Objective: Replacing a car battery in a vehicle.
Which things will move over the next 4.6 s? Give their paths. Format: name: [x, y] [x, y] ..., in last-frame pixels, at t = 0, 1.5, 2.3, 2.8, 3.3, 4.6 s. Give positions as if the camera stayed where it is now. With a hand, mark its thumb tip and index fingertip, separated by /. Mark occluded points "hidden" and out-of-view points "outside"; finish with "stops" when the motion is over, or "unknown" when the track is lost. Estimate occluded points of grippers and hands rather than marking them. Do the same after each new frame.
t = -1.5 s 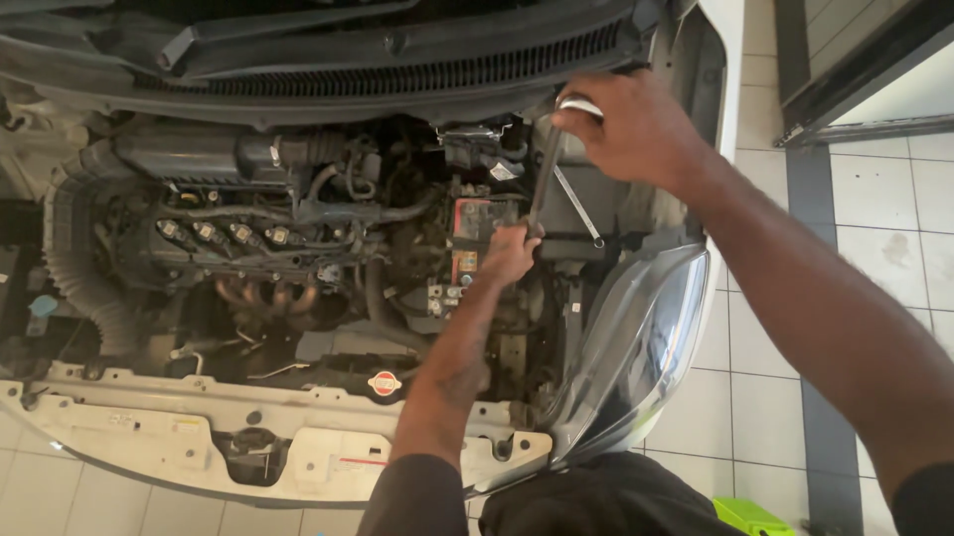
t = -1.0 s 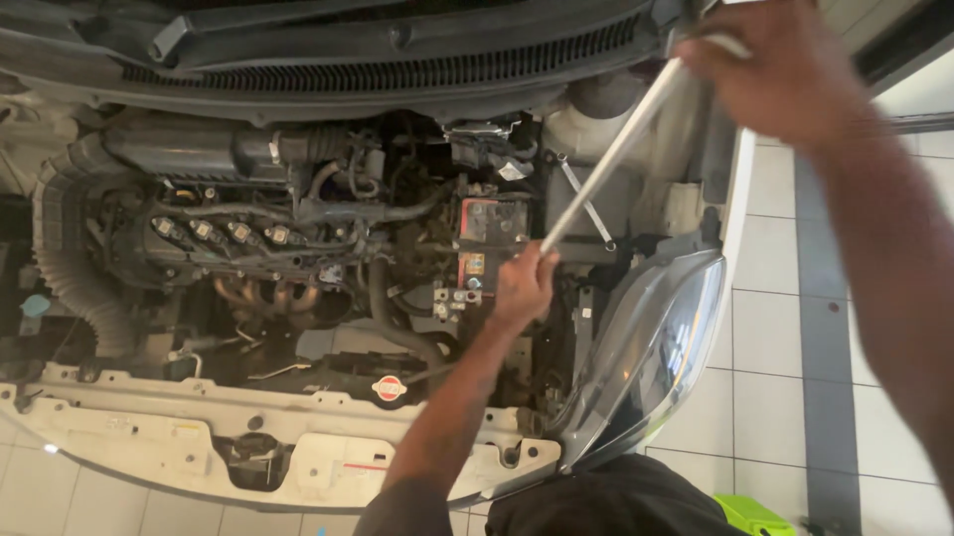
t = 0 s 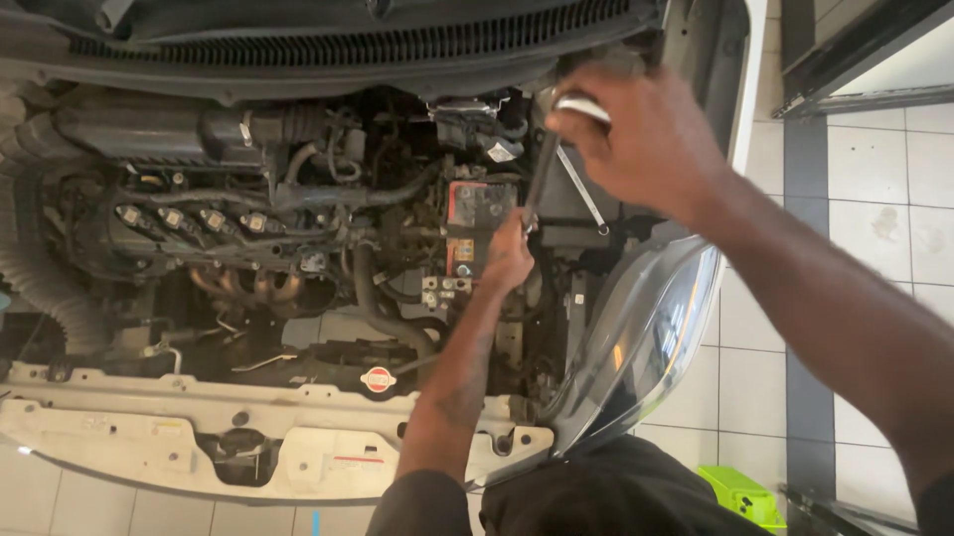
L-shaped chrome socket wrench: [546, 161] [524, 163] [565, 132] [565, 108] [581, 113] [540, 141]
left hand: [522, 241]/[531, 222] [586, 150]/[592, 144] [586, 160]/[583, 148] [575, 163]/[565, 136] [577, 155]/[569, 134] [560, 156]/[537, 128]
right hand: [552, 118]/[562, 103] [492, 135]/[502, 133] [502, 74]/[539, 123] [534, 108]/[571, 103] [536, 138]/[593, 103] [533, 167]/[558, 155]

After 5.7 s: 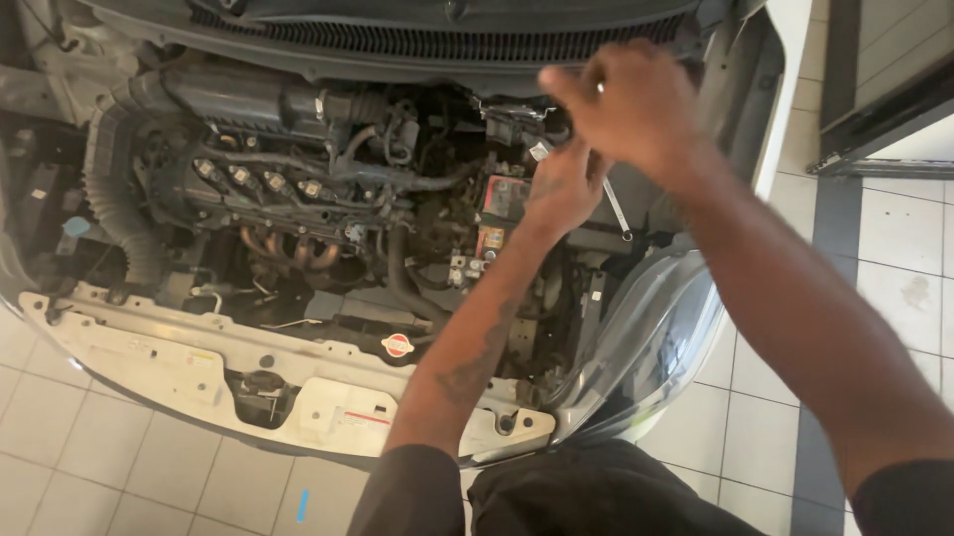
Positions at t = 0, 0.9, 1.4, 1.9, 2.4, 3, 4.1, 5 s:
L-shaped chrome socket wrench: [587, 119] [575, 140] [585, 142] [574, 156] [555, 108] [516, 140] [473, 184] [460, 177]
left hand: [610, 154]/[599, 130] [597, 140]/[583, 109] [589, 167]/[583, 149] [558, 226]/[554, 217] [489, 199]/[485, 192] [489, 230]/[486, 214] [489, 225]/[479, 212] [493, 228]/[484, 225]
right hand: [559, 82]/[606, 103] [566, 135]/[587, 125] [584, 150]/[578, 110] [574, 116]/[578, 98] [564, 57]/[570, 41] [493, 92]/[498, 78] [452, 131]/[470, 112] [402, 139]/[431, 128]

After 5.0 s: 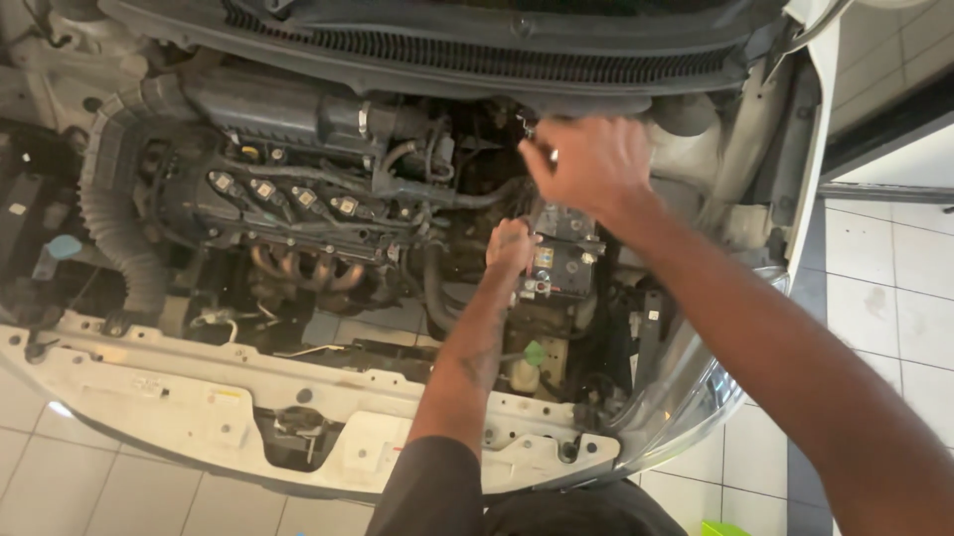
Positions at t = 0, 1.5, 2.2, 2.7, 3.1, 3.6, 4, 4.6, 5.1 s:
L-shaped chrome socket wrench: [538, 186] [596, 110] [582, 133] [575, 145] [588, 128] [579, 139] [589, 127] [567, 133] [559, 168]
left hand: [542, 237]/[530, 234] [596, 142]/[595, 127] [599, 137]/[592, 123] [605, 148]/[600, 125] [597, 147]/[591, 131] [601, 144]/[593, 130] [597, 148]/[589, 123] [580, 161]/[577, 144] [587, 169]/[564, 156]
right hand: [528, 149]/[557, 139] [590, 128]/[608, 113] [586, 150]/[601, 141] [589, 146]/[594, 129] [597, 135]/[609, 121] [591, 141]/[599, 128] [596, 133]/[604, 111] [596, 188]/[596, 178] [547, 252]/[549, 229]

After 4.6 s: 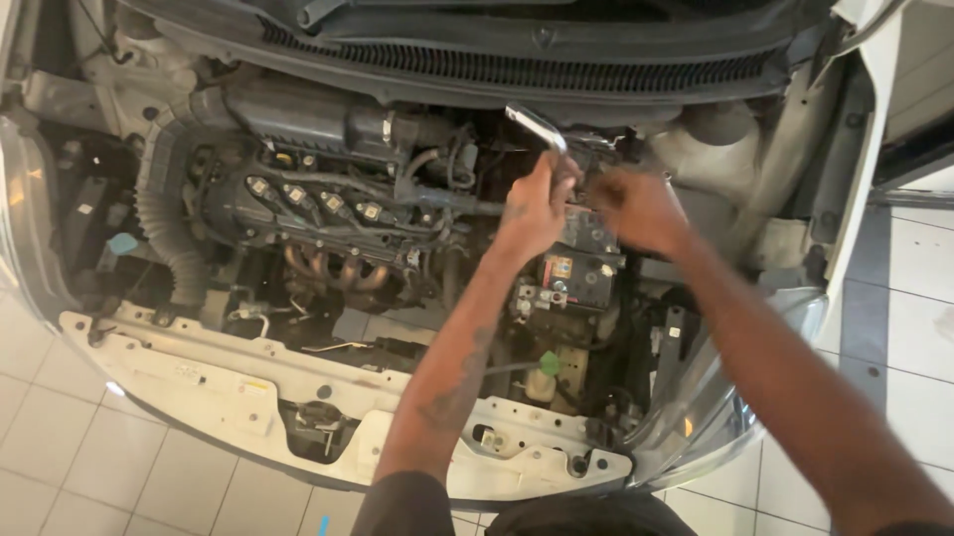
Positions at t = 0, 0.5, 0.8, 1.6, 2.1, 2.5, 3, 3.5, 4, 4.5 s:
L-shaped chrome socket wrench: [555, 146] [547, 181] [542, 175] [476, 261] [498, 250] [497, 252] [492, 259] [492, 261] [496, 268] [492, 271]
left hand: [568, 175]/[565, 157] [577, 182]/[552, 169] [566, 156]/[533, 158] [468, 205]/[464, 216] [482, 190]/[485, 214] [476, 191]/[485, 212] [467, 202]/[481, 226] [462, 204]/[480, 229] [461, 208]/[480, 232] [460, 214]/[479, 240]
right hand: [594, 200]/[595, 189] [551, 263]/[555, 239] [549, 262]/[554, 240] [549, 258]/[546, 254] [552, 262]/[543, 259] [547, 264]/[536, 257] [547, 265]/[535, 253] [544, 260]/[534, 252] stops

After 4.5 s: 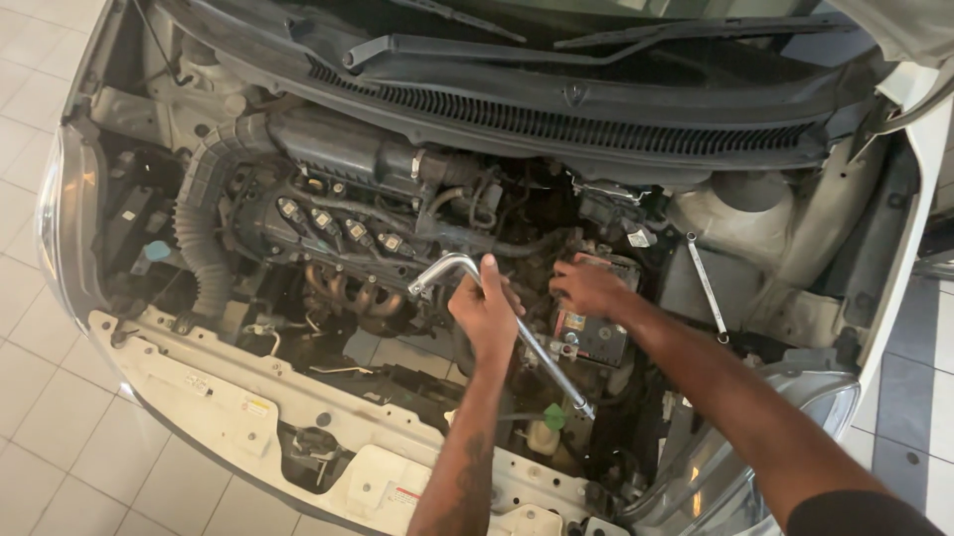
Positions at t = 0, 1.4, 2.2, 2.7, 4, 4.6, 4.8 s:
L-shaped chrome socket wrench: [513, 317] [863, 371] outside outside outside hidden hidden
small silver combination spanner: [707, 287] [704, 280] outside hidden hidden hidden hidden
left hand: [487, 259]/[503, 286] [713, 300]/[680, 300] outside outside outside [632, 339]/[620, 305] [626, 321]/[613, 292]
right hand: [564, 303]/[554, 293] [815, 415]/[811, 423] outside outside [772, 520]/[767, 502] [638, 316]/[637, 310] [626, 316]/[629, 315]

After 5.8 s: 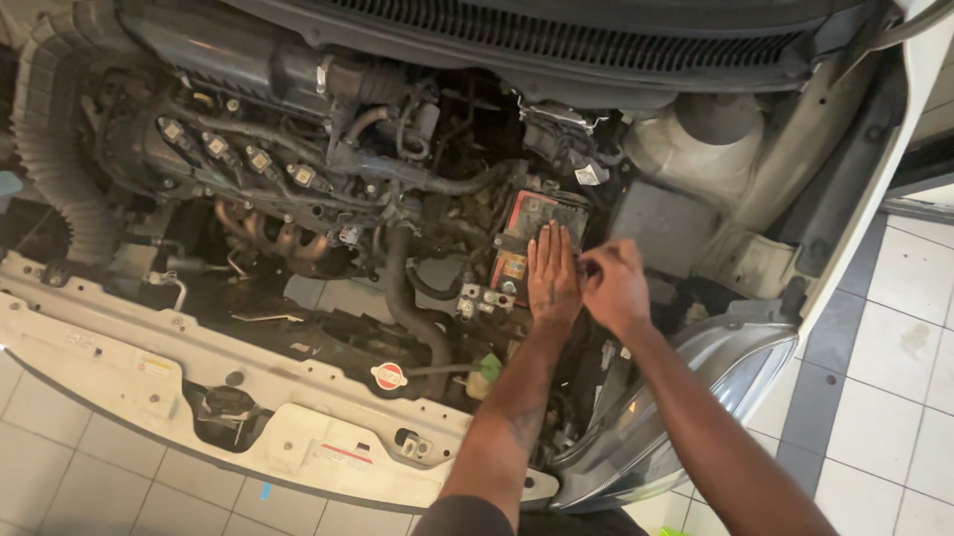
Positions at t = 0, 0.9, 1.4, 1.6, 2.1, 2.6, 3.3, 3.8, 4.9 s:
left hand: [583, 265]/[561, 226] [577, 262]/[560, 223] [580, 265]/[560, 225] [578, 259]/[560, 224] [578, 266]/[559, 226] [578, 267]/[557, 224] [583, 255]/[562, 220] [488, 253]/[485, 239] [507, 251]/[508, 237]
right hand: [593, 277]/[587, 257] [590, 279]/[584, 256] [589, 282]/[584, 255] [591, 285]/[583, 259] [592, 291]/[585, 256] [585, 289]/[580, 255] [597, 281]/[591, 252] [504, 255]/[502, 243] [507, 266]/[493, 249]

